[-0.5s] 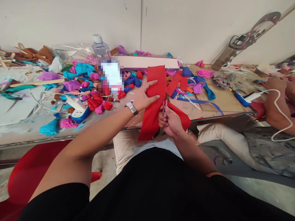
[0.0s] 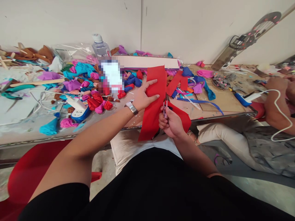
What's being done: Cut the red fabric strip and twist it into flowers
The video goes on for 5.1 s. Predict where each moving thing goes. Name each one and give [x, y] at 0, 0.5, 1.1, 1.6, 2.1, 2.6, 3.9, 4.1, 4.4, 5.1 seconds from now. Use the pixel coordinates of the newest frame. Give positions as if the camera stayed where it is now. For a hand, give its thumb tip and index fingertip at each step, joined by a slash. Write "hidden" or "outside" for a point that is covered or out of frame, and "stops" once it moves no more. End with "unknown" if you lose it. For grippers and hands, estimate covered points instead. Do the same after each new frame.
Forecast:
left hand: [158, 96]/[156, 80] [157, 96]/[156, 80] [158, 97]/[158, 81] [157, 96]/[157, 80] [158, 98]/[159, 81] [158, 98]/[159, 81] [154, 91]/[155, 81] stops
right hand: [165, 106]/[162, 110] [164, 106]/[162, 110] [166, 103]/[163, 108] [166, 102]/[163, 107] [166, 102]/[163, 108] [166, 102]/[164, 108] [165, 110]/[161, 116] [164, 111]/[161, 116] [163, 111]/[161, 116] [165, 108]/[162, 114]

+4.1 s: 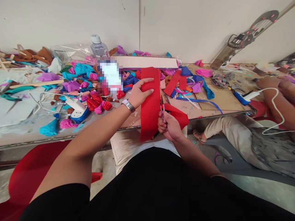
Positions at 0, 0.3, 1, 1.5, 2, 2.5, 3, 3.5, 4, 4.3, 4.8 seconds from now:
pink-handled scissors: [163, 110] [163, 110] [164, 108] [163, 107] [164, 106] [163, 106] [163, 107] [164, 104] [163, 104] [163, 105] [164, 103]
right hand: [163, 111]/[160, 116] [162, 110]/[160, 116] [164, 107]/[161, 113] [163, 105]/[161, 112] [164, 105]/[161, 111] [163, 105]/[161, 111] [163, 107]/[161, 112] [164, 103]/[161, 109] [163, 104]/[160, 109] [162, 104]/[161, 110] [164, 102]/[161, 108]

